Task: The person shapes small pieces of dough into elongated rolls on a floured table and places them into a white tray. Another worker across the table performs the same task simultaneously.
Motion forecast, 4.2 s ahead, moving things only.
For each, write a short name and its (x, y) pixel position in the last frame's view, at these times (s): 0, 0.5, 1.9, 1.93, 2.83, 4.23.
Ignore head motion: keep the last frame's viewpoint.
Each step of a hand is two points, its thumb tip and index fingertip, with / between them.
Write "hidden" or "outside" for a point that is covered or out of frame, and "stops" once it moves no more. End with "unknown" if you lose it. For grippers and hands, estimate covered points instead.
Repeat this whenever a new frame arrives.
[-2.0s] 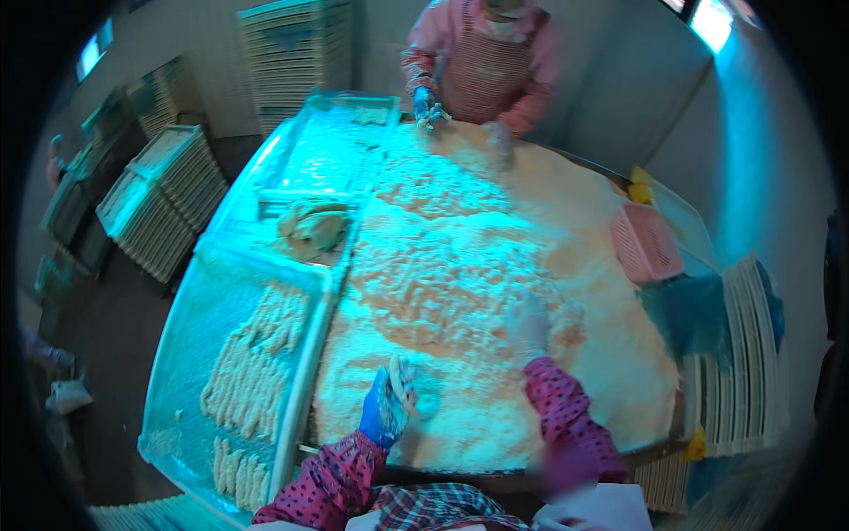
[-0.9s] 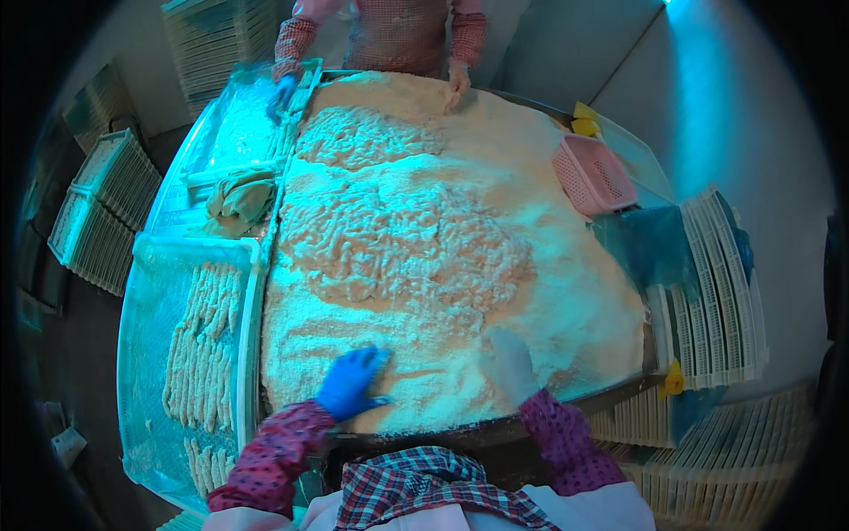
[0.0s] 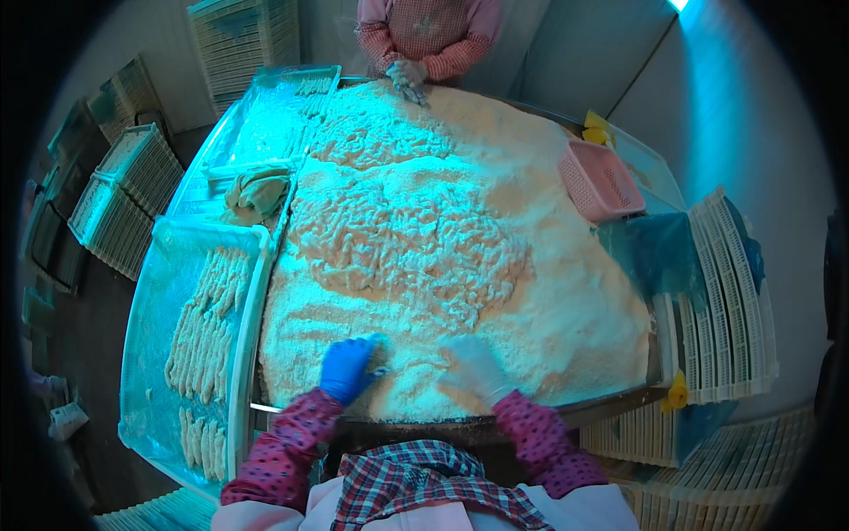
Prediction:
floured dough roll: (381, 356) (375, 363) (377, 366) (379, 364) (213, 274) hidden
left hand: (378, 365)/(376, 338) (360, 344)/(381, 338) (367, 349)/(385, 344) (364, 348)/(384, 343) (209, 264)/(210, 254) (367, 360)/(376, 346)
right hand: (445, 370)/(444, 347) (439, 370)/(437, 347) (364, 361)/(359, 322) (371, 336)/(369, 301) (408, 234)/(413, 226) (471, 317)/(476, 311)

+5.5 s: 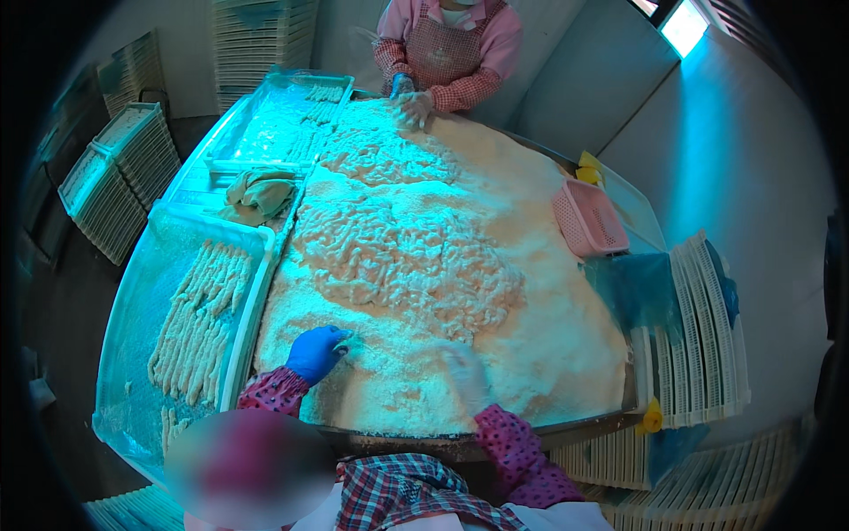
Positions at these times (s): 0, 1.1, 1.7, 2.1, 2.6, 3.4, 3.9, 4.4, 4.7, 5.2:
floured dough roll: (353, 344) (372, 366) (408, 368) (365, 380) (359, 376) (423, 372) (389, 368) (158, 442) hidden hidden
left hand: (353, 357)/(358, 339) (354, 361)/(371, 343) (390, 367)/(394, 337) (349, 338)/(374, 350) (350, 341)/(375, 345) (410, 388)/(415, 351) (383, 368)/(396, 334) (126, 415)/(145, 406) (128, 405)/(136, 393) (305, 367)/(301, 338)
right hand: (430, 364)/(426, 353) (382, 382)/(384, 363) (390, 378)/(387, 340) (414, 371)/(413, 346) (482, 366)/(482, 356) (408, 422)/(432, 364) (403, 401)/(425, 351) (490, 340)/(496, 338) (480, 341)/(484, 342) (459, 383)/(456, 371)

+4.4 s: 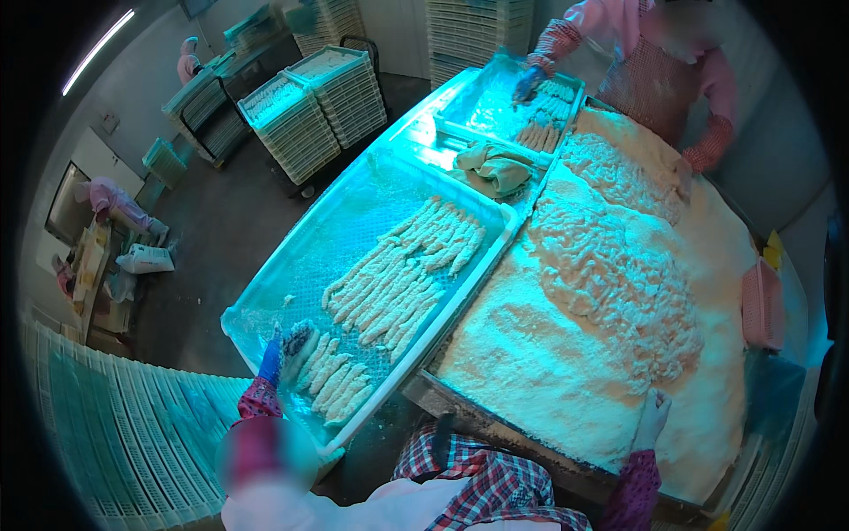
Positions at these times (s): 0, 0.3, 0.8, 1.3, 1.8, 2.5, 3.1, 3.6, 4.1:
floured dough roll: hidden hidden (616, 417) (587, 387) (579, 390) (317, 307) hidden hidden hidden
floured dough roll: hidden hidden hidden hidden hidden hidden (609, 407) (601, 396) (595, 394)
left hand: (275, 320)/(300, 319) (281, 311)/(294, 304) (507, 353)/(514, 324) (569, 401)/(587, 387) (585, 384)/(587, 382) (302, 297)/(323, 286) (452, 349)/(446, 305) (569, 396)/(591, 386) (557, 403)/(564, 363)
right hand: (654, 391)/(658, 392) (646, 389)/(648, 391) (620, 421)/(623, 409) (647, 397)/(655, 391) (633, 384)/(640, 367) (637, 393)/(645, 387) (599, 418)/(607, 396) (609, 419)/(625, 398) (564, 397)/(583, 362)

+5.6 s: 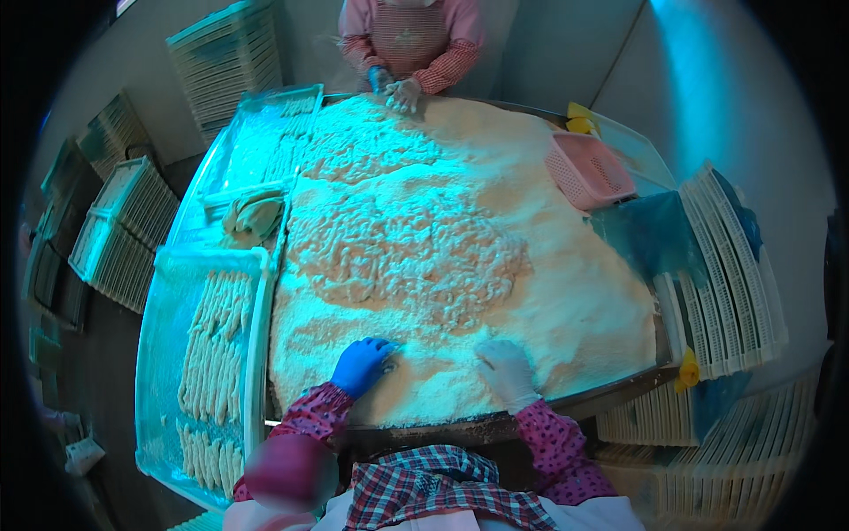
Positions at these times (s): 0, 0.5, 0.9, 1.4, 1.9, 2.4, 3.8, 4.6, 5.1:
floured dough roll: (399, 349) (419, 370) (345, 366) (185, 451) hidden hidden hidden hidden hidden
floured dough roll: hidden hidden hidden hidden (452, 360) (424, 353) (324, 349) (183, 420) hidden
floured dough roll: hidden hidden hidden hidden hidden hidden hidden (514, 278) (410, 354)
left hand: (390, 367)/(400, 344) (410, 359)/(426, 349) (321, 349)/(344, 337) (157, 436)/(167, 427) (188, 409)/(183, 394) (396, 368)/(405, 344) (294, 334)/(317, 319) (171, 378)/(177, 373) (391, 397)/(390, 349)
right hand: (474, 365)/(474, 348) (411, 359)/(409, 328) (435, 306)/(433, 287) (452, 292)/(448, 282) (454, 382)/(447, 351) (445, 360)/(461, 342) (498, 291)/(493, 281) (515, 278)/(519, 279) (430, 376)/(428, 349)

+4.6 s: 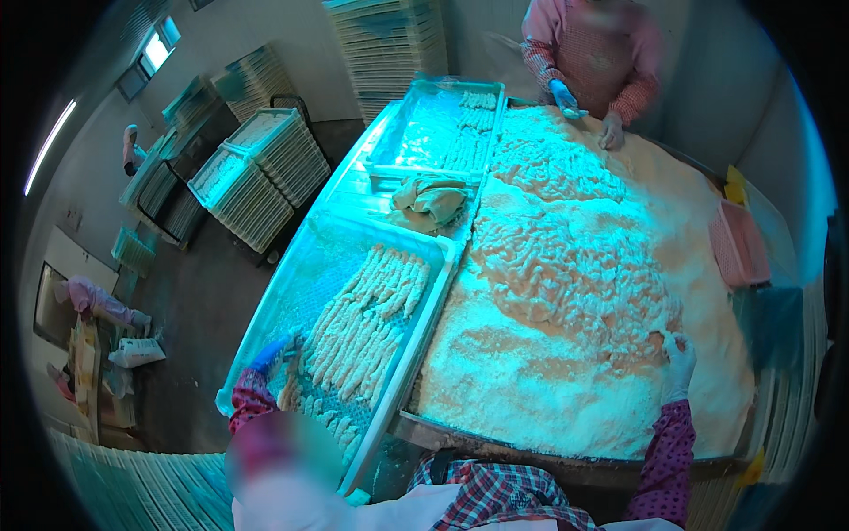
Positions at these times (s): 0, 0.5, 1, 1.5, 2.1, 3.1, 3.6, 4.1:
floured dough roll: (666, 337) (563, 385) (585, 376) (524, 387) (273, 398) hidden hidden hidden
floured dough roll: hidden hidden hidden hidden hidden (551, 373) (563, 393) (391, 270)
left hand: (293, 334)/(299, 330) (531, 420)/(552, 377) (576, 387)/(576, 373) (516, 357)/(536, 355) (252, 381)/(273, 373) (558, 389)/(562, 373) (541, 375)/(560, 367) (368, 264)/(387, 252)
right hand: (667, 338)/(669, 339) (571, 409)/(580, 384) (603, 389)/(615, 364) (587, 344)/(601, 322) (623, 325)/(628, 321) (629, 358)/(633, 350) (557, 383)/(567, 352) (627, 364)/(624, 356)

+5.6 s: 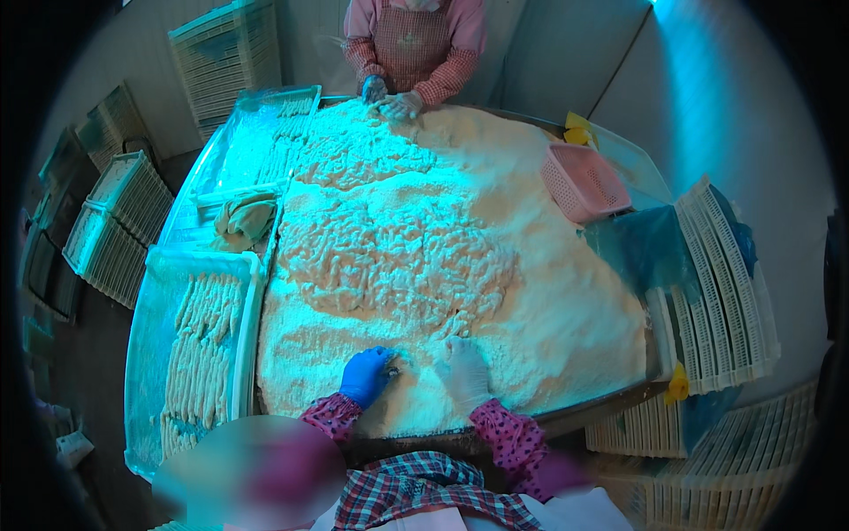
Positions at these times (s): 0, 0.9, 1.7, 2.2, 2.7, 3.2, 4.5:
floured dough roll: (414, 357) (439, 357) (282, 337) (169, 383) hidden hidden hidden
floured dough roll: hidden hidden hidden (455, 328) (448, 371) (344, 351) (365, 360)
left hand: (381, 372)/(383, 354) (418, 374)/(426, 355) (252, 332)/(272, 317) (153, 355)/(165, 353) (252, 362)/(242, 335) (349, 374)/(358, 358) (377, 356)/(373, 357)
right hand: (443, 354)/(458, 344) (473, 365)/(475, 346) (457, 337)/(453, 332) (467, 326)/(467, 320) (445, 373)/(447, 352) (449, 382)/(447, 368) (418, 372)/(436, 339)

